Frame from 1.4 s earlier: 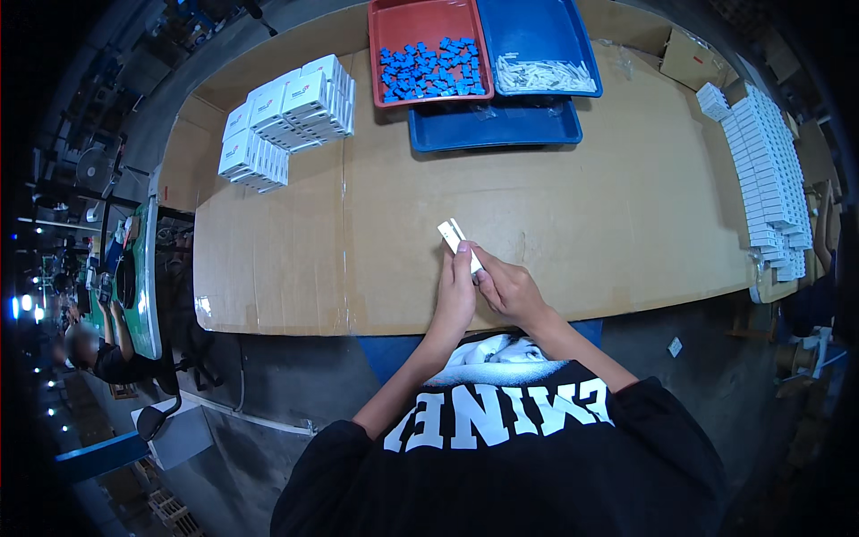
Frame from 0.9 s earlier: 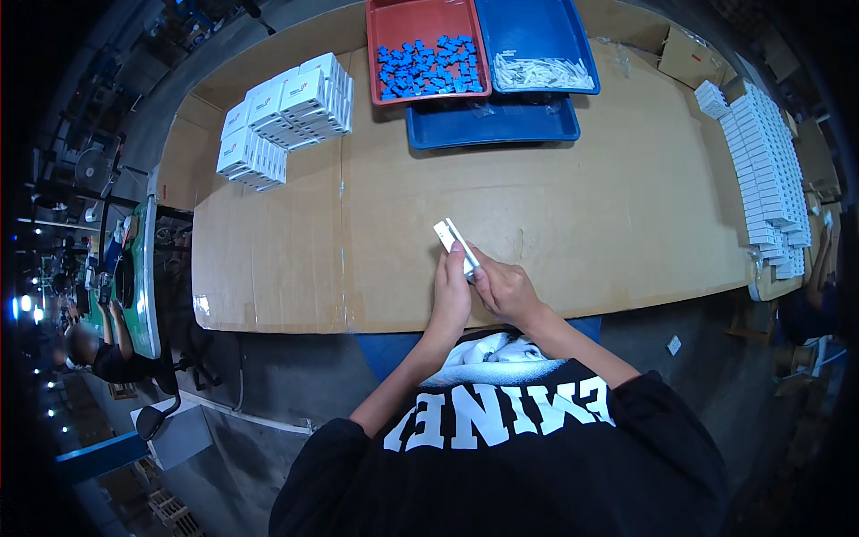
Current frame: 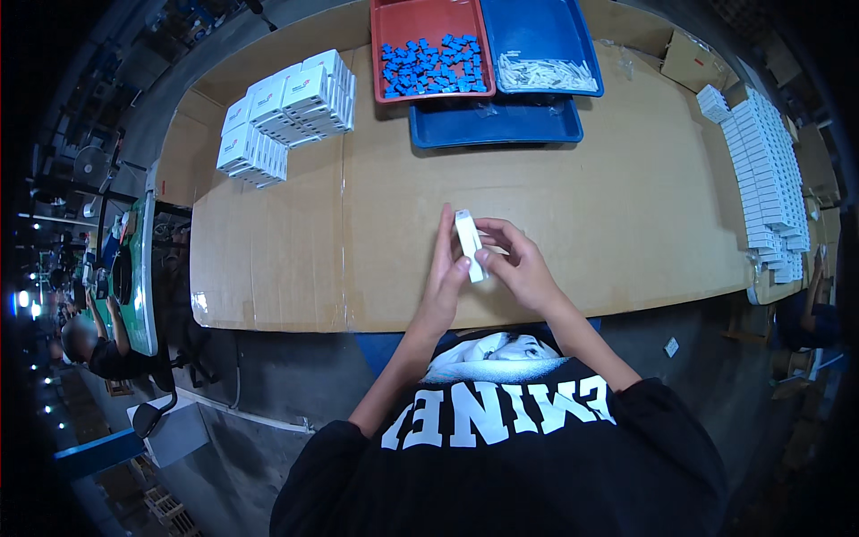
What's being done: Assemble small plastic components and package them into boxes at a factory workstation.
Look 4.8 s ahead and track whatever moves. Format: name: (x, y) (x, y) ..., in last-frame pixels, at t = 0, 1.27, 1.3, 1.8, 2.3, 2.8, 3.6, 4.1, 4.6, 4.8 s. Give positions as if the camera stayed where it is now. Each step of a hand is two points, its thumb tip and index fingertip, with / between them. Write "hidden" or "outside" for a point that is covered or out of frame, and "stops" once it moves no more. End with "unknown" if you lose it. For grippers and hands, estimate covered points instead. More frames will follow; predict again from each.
white square switch base: (467, 244) (455, 248) (453, 249) (443, 260) (442, 248) (457, 298) (454, 265) (456, 267) (445, 214) (445, 214)
white square cover plate: (476, 243) (463, 240) (462, 241) (453, 254) (456, 247) (474, 299) (521, 284) (523, 298) (503, 219) (503, 219)
left hand: (474, 260)/(447, 208) (469, 272)/(434, 211) (469, 268)/(433, 211) (443, 283)/(437, 230) (427, 264)/(437, 223) (439, 258)/(485, 265) (419, 252)/(444, 236) (470, 306)/(470, 276) (474, 268)/(466, 235) (475, 270)/(461, 235)
right hand: (477, 253)/(473, 228) (467, 251)/(458, 235) (466, 252)/(458, 234) (453, 273)/(449, 241) (466, 262)/(462, 231) (460, 325)/(448, 267) (508, 250)/(520, 232) (501, 311)/(515, 276) (499, 186)/(506, 164) (476, 156)/(495, 129)

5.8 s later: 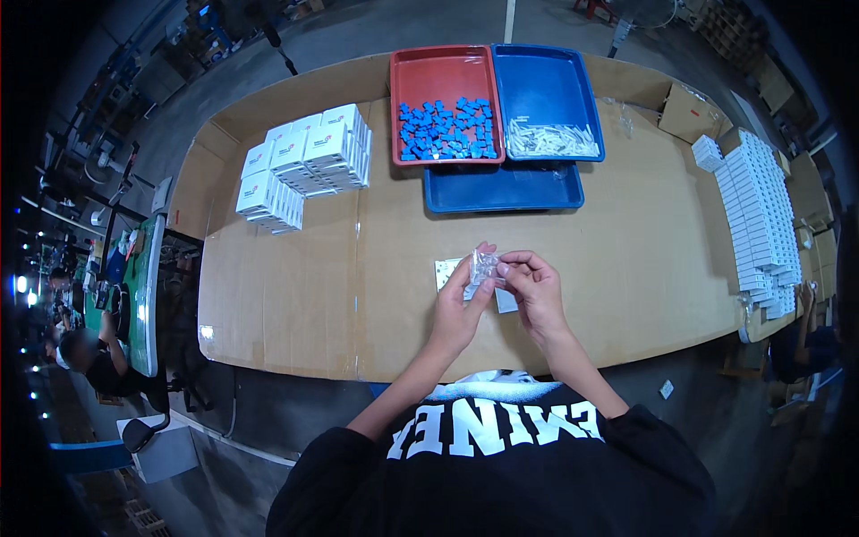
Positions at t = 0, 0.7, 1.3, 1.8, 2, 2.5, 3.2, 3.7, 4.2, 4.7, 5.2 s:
small clear plastic bag: (483, 268) (450, 287) (464, 303) (463, 306) (464, 306) (469, 318) (472, 310) (477, 313) (475, 321) stops
left hand: (490, 281)/(484, 250) (465, 290)/(454, 265) (458, 292)/(476, 308) (458, 294)/(476, 297) (456, 294)/(474, 298) (463, 301)/(482, 310) (471, 303)/(491, 309) (485, 317)/(500, 309) (472, 309)/(490, 307) (465, 295)/(487, 309) (466, 296)/(485, 302)
right hand: (505, 265)/(503, 257) (472, 286)/(465, 281) (475, 305)/(473, 301) (475, 308)/(475, 309) (475, 305)/(472, 308) (475, 290)/(461, 309) (482, 316)/(479, 316) (492, 309)/(485, 309) (492, 310)/(486, 311) (491, 312)/(485, 312) (474, 295)/(465, 309)

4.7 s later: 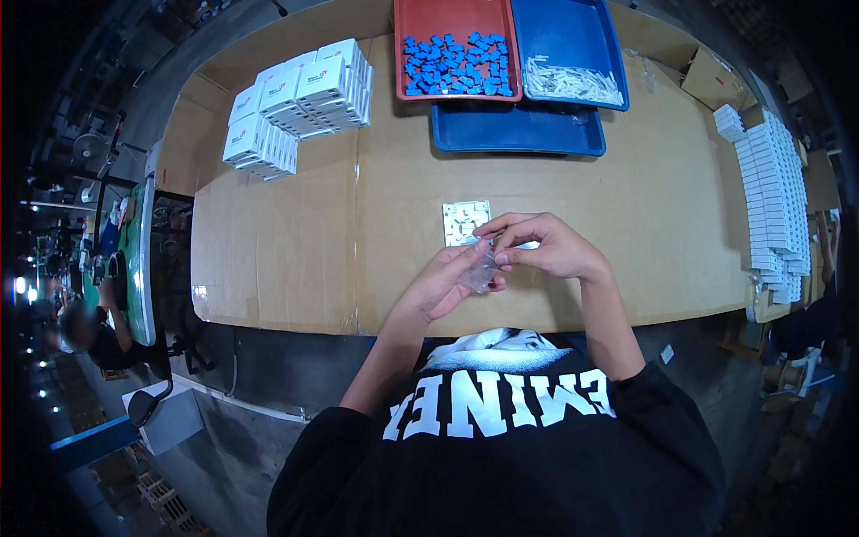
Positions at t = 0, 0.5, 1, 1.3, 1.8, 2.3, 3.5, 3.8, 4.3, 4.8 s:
small clear plastic bag: (481, 268) (484, 268) (482, 257) (472, 254) (469, 273) (475, 266) (476, 251) stops
small metal screw: hidden hidden hidden hidden hidden (552, 77) (490, 223) (479, 236) hidden hidden
left hand: (477, 242)/(500, 258) (478, 244)/(497, 251) (473, 229)/(501, 240) (458, 229)/(491, 241) (456, 251)/(488, 259) (461, 249)/(493, 254) (460, 229)/(488, 235) (465, 231)/(492, 239) (460, 228)/(487, 233) (459, 226)/(488, 230)
right hand: (505, 262)/(499, 262) (488, 242)/(477, 257) (497, 222)/(484, 243) (553, 136)/(547, 140) (556, 91)/(554, 90) (554, 82)/(555, 79) (498, 223)/(496, 215) (493, 235)/(487, 230) (474, 229)/(466, 241) (468, 230)/(464, 245)

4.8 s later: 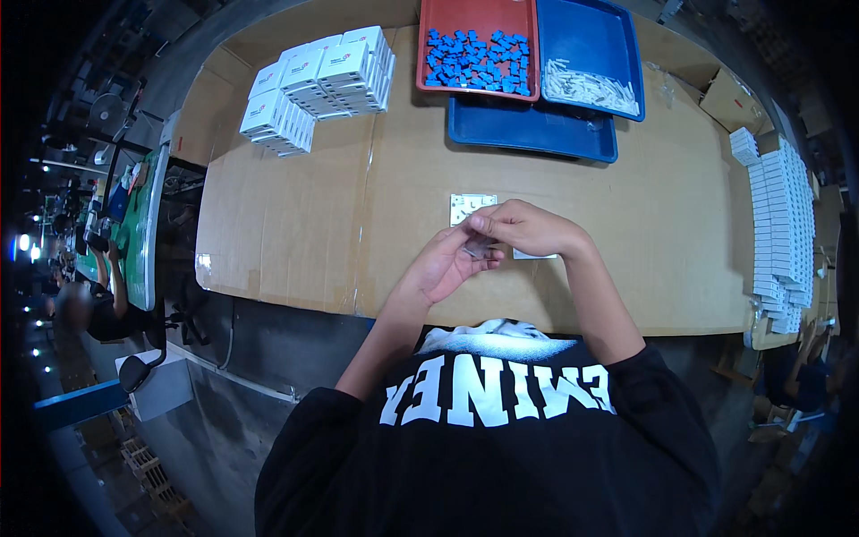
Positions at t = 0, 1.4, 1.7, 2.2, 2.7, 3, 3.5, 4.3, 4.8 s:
small clear plastic bag: (479, 247) (486, 266) (487, 265) (482, 264) (477, 242) (482, 249) (480, 257) (481, 252) (481, 250)
white plastic wall plug: hidden hidden hidden (589, 78) (510, 213) (505, 226) (482, 247) (475, 259) (475, 260)
left hand: (465, 217)/(493, 224) (484, 253)/(501, 250) (485, 253)/(504, 252) (478, 249)/(500, 251) (460, 226)/(491, 228) (467, 232)/(495, 238) (470, 237)/(496, 244) (470, 234)/(492, 235) (467, 230)/(490, 231)
right hand: (473, 221)/(468, 236) (582, 106)/(583, 99) (574, 93)/(579, 88) (598, 80)/(595, 78) (519, 216)/(517, 206) (516, 223)/(513, 213) (498, 245)/(488, 243) (482, 228)/(475, 239) (480, 219)/(470, 234)

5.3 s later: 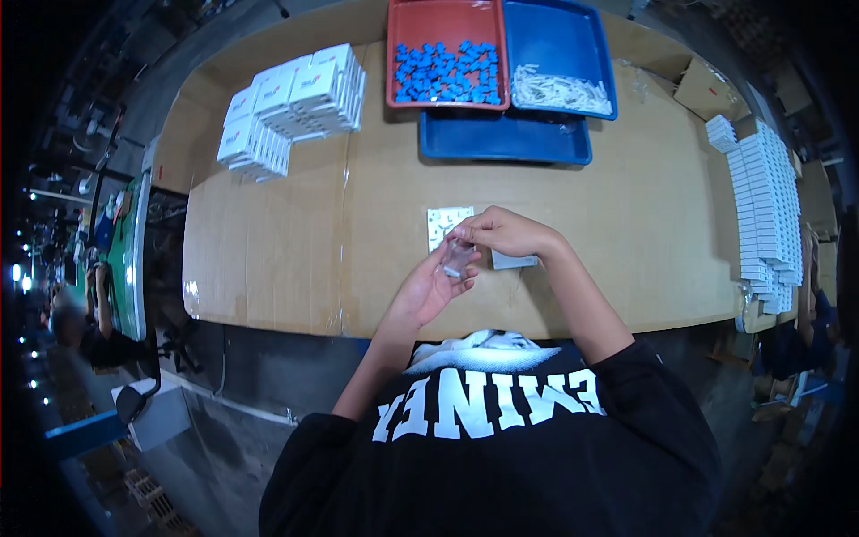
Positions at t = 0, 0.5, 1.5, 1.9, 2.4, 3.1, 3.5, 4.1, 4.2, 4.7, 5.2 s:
small clear plastic bag: (458, 258) (455, 269) (451, 271) (451, 254) (466, 258) (472, 269) (467, 268) (464, 260) stops
small metal screw: hidden hidden (548, 80) (511, 185) (493, 226) (472, 256) hidden hidden hidden hidden hidden
left hand: (441, 244)/(465, 247) (440, 256)/(467, 257) (436, 254)/(467, 257) (431, 242)/(459, 237) (450, 241)/(478, 242) (459, 246)/(485, 255) (456, 244)/(479, 247) (454, 239)/(476, 240) (453, 239)/(475, 239) (451, 240)/(473, 239) (447, 243)/(474, 247)
right hand: (458, 230)/(455, 244) (543, 96)/(541, 93) (551, 69)/(544, 71) (511, 175)/(507, 175) (494, 230)/(488, 223) (481, 258)/(472, 256) (463, 251)/(466, 264) (461, 238)/(463, 251) (461, 236)/(462, 249) (456, 235)/(461, 254) (487, 184)/(491, 204)

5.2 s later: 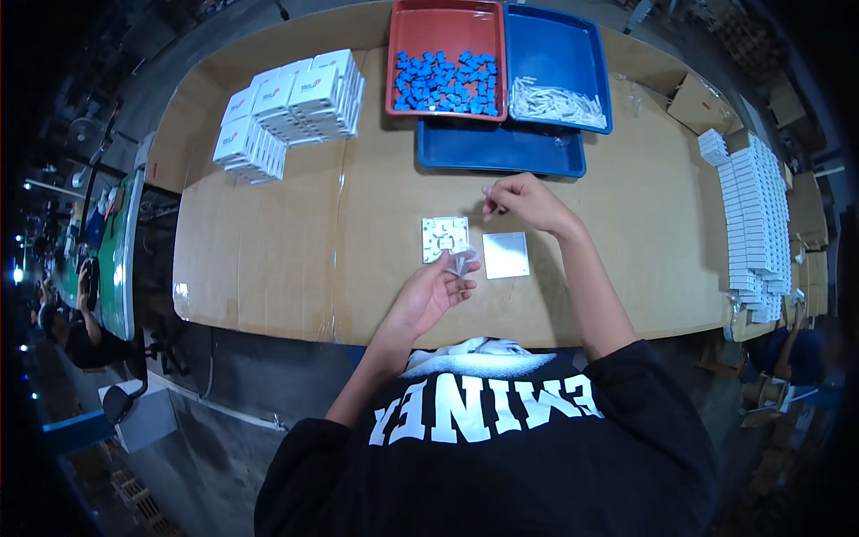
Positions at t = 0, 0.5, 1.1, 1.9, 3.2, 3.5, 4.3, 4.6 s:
white plastic wall plug: hidden hidden hidden (580, 98) (474, 234) (464, 244) (455, 256) (461, 283)
left hand: (443, 251)/(469, 255) (447, 259)/(465, 250) (439, 263)/(459, 252) (425, 252)/(458, 252) (432, 252)/(457, 253) (441, 254)/(460, 256) stops
right hand: (485, 192)/(488, 213) (558, 119)/(557, 114) (558, 107)/(557, 99) (568, 93)/(568, 92) (479, 237)/(474, 230) (471, 245)/(468, 237) (458, 267)/(454, 272) (463, 268)/(459, 275)

